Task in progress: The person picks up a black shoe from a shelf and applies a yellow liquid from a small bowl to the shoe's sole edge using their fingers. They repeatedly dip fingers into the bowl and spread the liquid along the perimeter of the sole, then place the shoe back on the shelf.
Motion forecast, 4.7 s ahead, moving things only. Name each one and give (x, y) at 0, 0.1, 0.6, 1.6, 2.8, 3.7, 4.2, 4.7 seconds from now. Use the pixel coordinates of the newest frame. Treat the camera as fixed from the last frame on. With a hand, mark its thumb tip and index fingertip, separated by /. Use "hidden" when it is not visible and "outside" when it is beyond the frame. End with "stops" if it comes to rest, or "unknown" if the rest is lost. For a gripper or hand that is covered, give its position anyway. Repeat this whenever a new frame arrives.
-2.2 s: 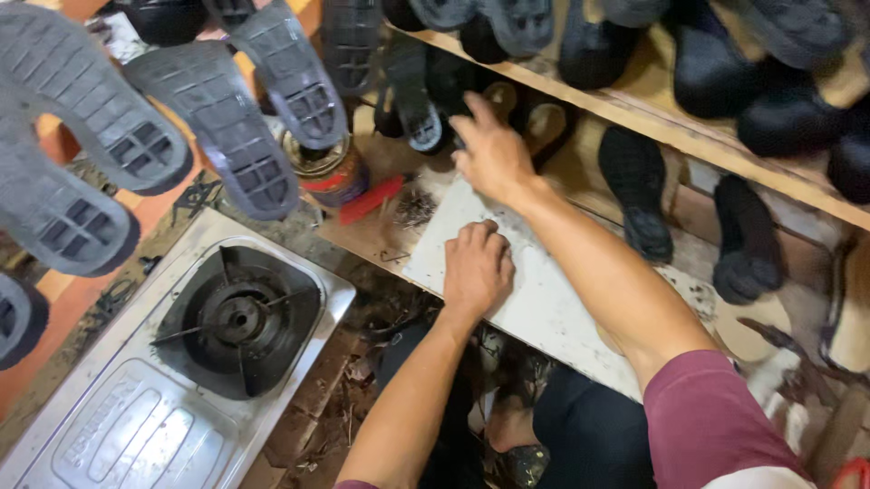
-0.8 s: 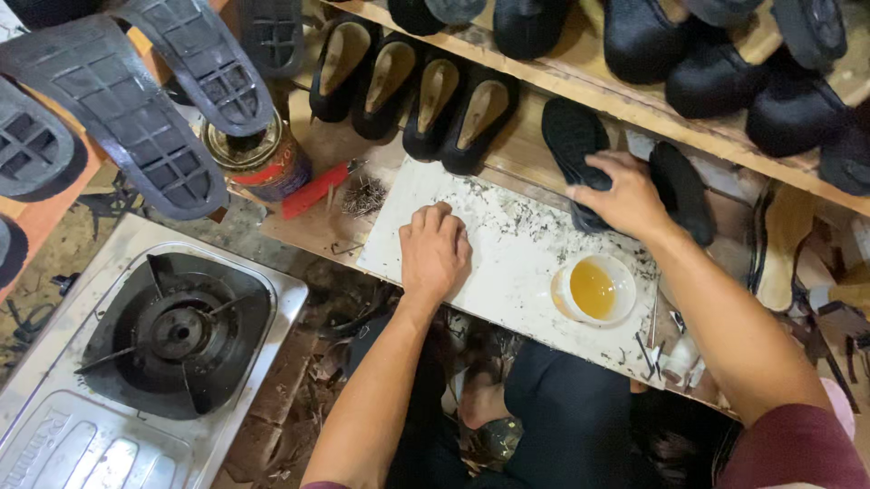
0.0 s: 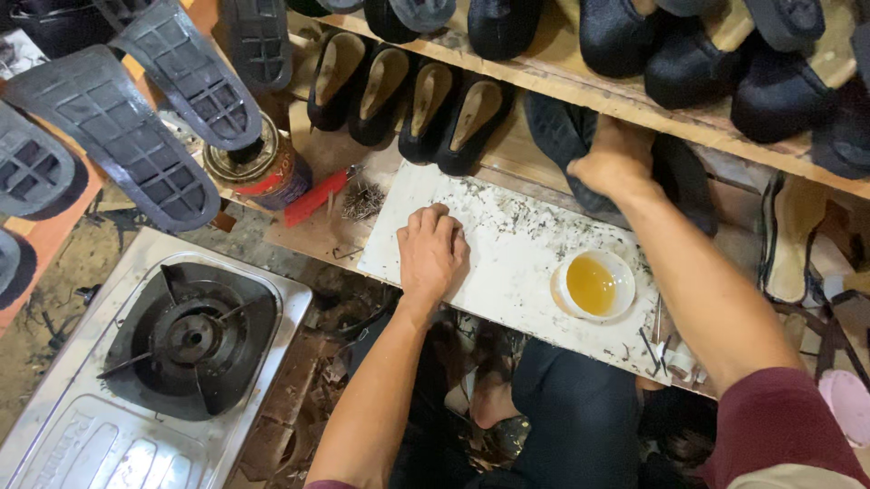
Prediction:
small white bowl of yellow glue: (594, 285) (594, 285) (594, 285) (594, 285) (594, 285) (594, 285) (631, 295) (623, 286)
bunch of black rubber soles: (560, 136) (549, 132) (667, 179) (696, 208) (721, 218) stops
bunch of black rubber soles: (574, 166) (558, 158) (671, 208) (683, 225) (706, 240) stops
stack of tan insoles with black edges: (791, 238) (791, 238) hidden hidden (790, 266) (784, 244) stops
left hand: (459, 237)/(456, 226) (458, 236)/(454, 225) (453, 238)/(450, 228) (451, 242)/(449, 234) (447, 241)/(444, 232) (531, 332)/(518, 242) (611, 337)/(599, 253) (454, 141)/(435, 94)
right hand: (565, 167)/(606, 88) (544, 198)/(578, 117) (668, 120)/(662, 100) (742, 176)/(719, 173) (765, 192)/(770, 189) (532, 448)/(535, 420) (528, 449)/(529, 426) (515, 439)/(516, 416)

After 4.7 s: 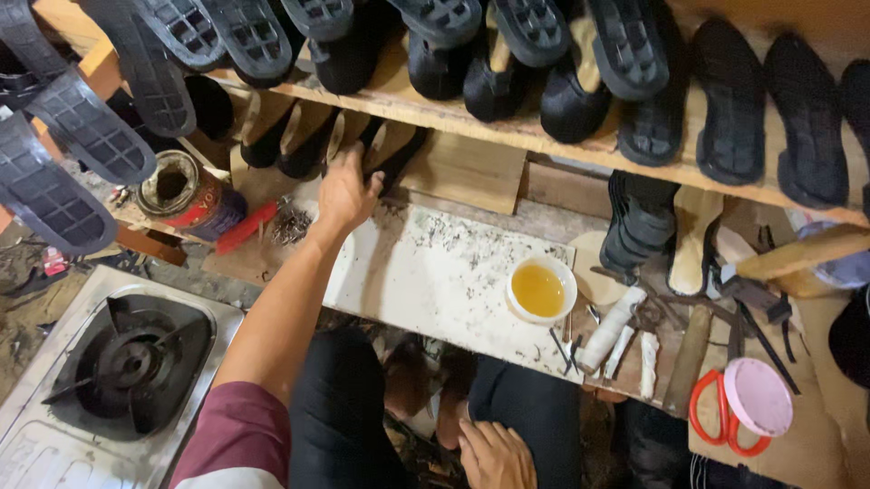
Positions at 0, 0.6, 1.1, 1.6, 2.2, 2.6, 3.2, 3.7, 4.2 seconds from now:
black flat shoe on a wooden last: (268, 128) (268, 128) (268, 128) (268, 128) (268, 128) (268, 128) (268, 128) (264, 113) (348, 201)
black flat shoe on a wooden last: (307, 139) (307, 139) (307, 139) (307, 139) (300, 124) (375, 140) (421, 155) stops
black flat shoe on a wooden last: (351, 140) (351, 140) (349, 134) (444, 155) (461, 165) stops
black flat shoe on a wooden last: (394, 153) (512, 176) (507, 182) stops
left hand: (381, 170)/(360, 133) (510, 206)/(495, 196) (359, 149)/(320, 109) (446, 182)/(430, 175) (307, 133)/(275, 116) (371, 151)/(358, 164) (294, 121)/(254, 97) (234, 100)/(227, 125) (325, 247)/(319, 239)
right hand: (464, 442)/(466, 420) (461, 437)/(463, 420) (461, 440)/(462, 418) (454, 438)/(455, 415) (461, 438)/(463, 418) (455, 435)/(456, 413) (454, 424)/(458, 404) (449, 391)/(460, 383) (429, 358)/(444, 368)

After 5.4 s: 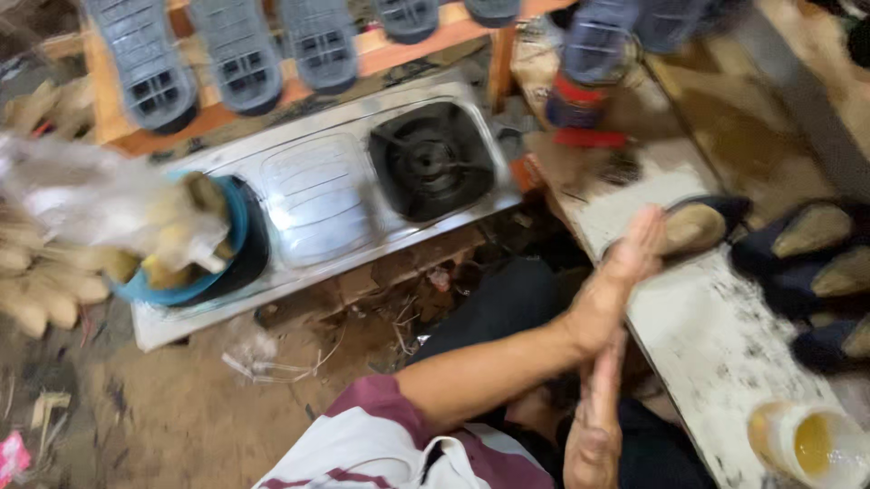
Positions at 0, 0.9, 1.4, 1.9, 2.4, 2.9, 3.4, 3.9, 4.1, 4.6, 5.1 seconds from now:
black flat shoe on a wooden last: (680, 231) (631, 264) (613, 310) (658, 344) (618, 354) (621, 365) (616, 363) (610, 369) (610, 373) (610, 381) (580, 372)
left hand: (638, 257)/(649, 214) (560, 278)/(592, 286) (545, 315)/(572, 330) (592, 355)/(614, 338) (608, 372)/(610, 326) (591, 349)/(604, 323) (583, 341)/(600, 317) (580, 360)/(598, 325) (581, 370)/(602, 333) (578, 382)/(600, 334) (556, 329)/(581, 321)
right hand: (606, 420)/(602, 345) (560, 427)/(558, 405) (610, 388)/(619, 359) (651, 382)/(686, 350) (599, 391)/(642, 363) (612, 399)/(648, 368) (601, 401)/(639, 364) (592, 410)/(631, 373) (591, 413)/(630, 374) (590, 420)/(632, 378) (579, 425)/(605, 387)

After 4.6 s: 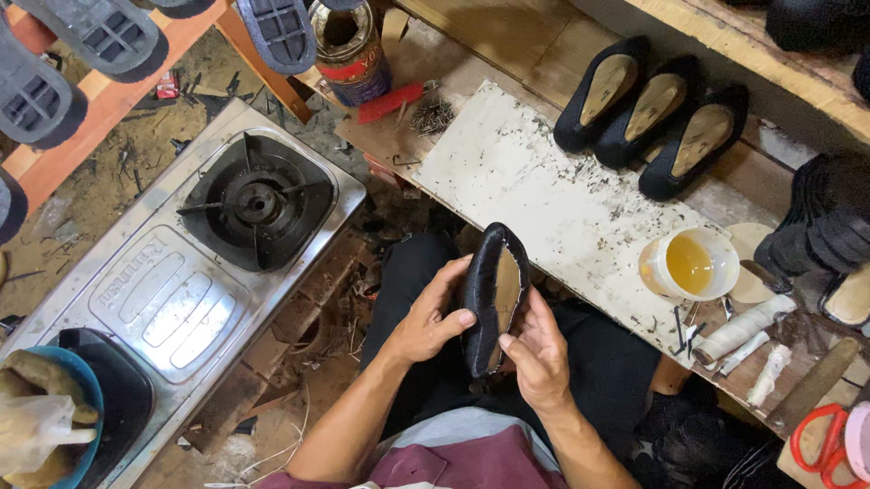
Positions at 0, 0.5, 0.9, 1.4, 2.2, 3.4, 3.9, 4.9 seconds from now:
black flat shoe on a wooden last: (495, 299) (468, 306) (466, 329) (485, 331) (512, 338) (530, 351) (526, 349) (506, 328)
left hand: (472, 316)/(474, 261) (433, 281)/(463, 257) (443, 286)/(470, 276) (466, 294)/(489, 268) (497, 326)/(513, 277) (523, 344)/(539, 296) (524, 339)/(539, 293) (482, 297)/(512, 258)
right hand: (505, 338)/(524, 281) (501, 347)/(507, 302) (672, 308)/(719, 276) (625, 295)/(672, 259) (654, 313)/(681, 280) (591, 319)/(587, 290) (584, 320)/(579, 296) (637, 291)/(669, 261)

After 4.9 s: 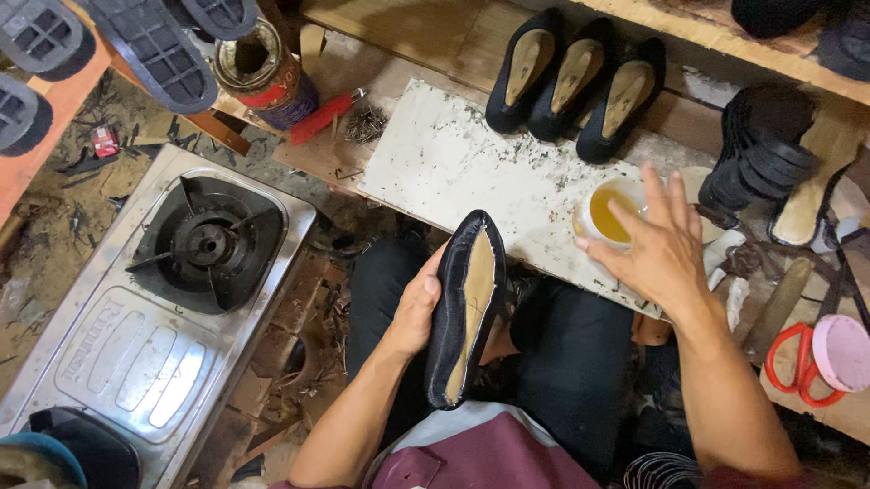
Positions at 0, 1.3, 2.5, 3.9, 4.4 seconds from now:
black flat shoe on a wooden last: (465, 308) (496, 324) (492, 321) (465, 315) (456, 305)
left hand: (430, 283)/(461, 240) (479, 322)/(495, 266) (483, 303)/(495, 257) (440, 271)/(468, 248) (430, 265)/(455, 244)
right hand: (587, 248)/(612, 212) (537, 297)/(525, 264) (520, 297)/(510, 278) (593, 238)/(610, 213) (598, 239)/(615, 213)

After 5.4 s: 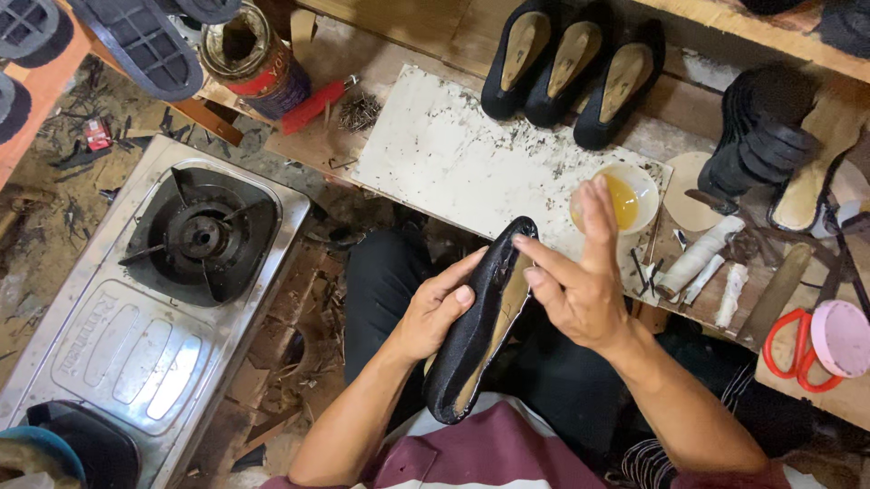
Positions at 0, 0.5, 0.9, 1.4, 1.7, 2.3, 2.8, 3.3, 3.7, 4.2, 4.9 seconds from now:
black flat shoe on a wooden last: (481, 319) (480, 320) (481, 320) (480, 320) (478, 321) (474, 314) (468, 292) (491, 295) (497, 301) (495, 295) (476, 273)
left hand: (472, 292)/(488, 252) (472, 288)/(488, 253) (475, 292)/(490, 254) (475, 284)/(492, 251) (473, 278)/(492, 251) (460, 262)/(481, 257) (439, 277)/(459, 252) (469, 286)/(482, 248) (479, 295)/(492, 254) (477, 287)/(490, 249) (445, 267)/(467, 245)
right hand: (527, 273)/(516, 245) (515, 283)/(505, 266) (521, 275)/(511, 256) (515, 283)/(502, 267) (513, 298)/(500, 275) (510, 301)/(499, 280) (586, 249)/(612, 214) (537, 316)/(525, 290) (523, 290)/(511, 263) (517, 312)/(501, 293) (530, 317)/(524, 293)

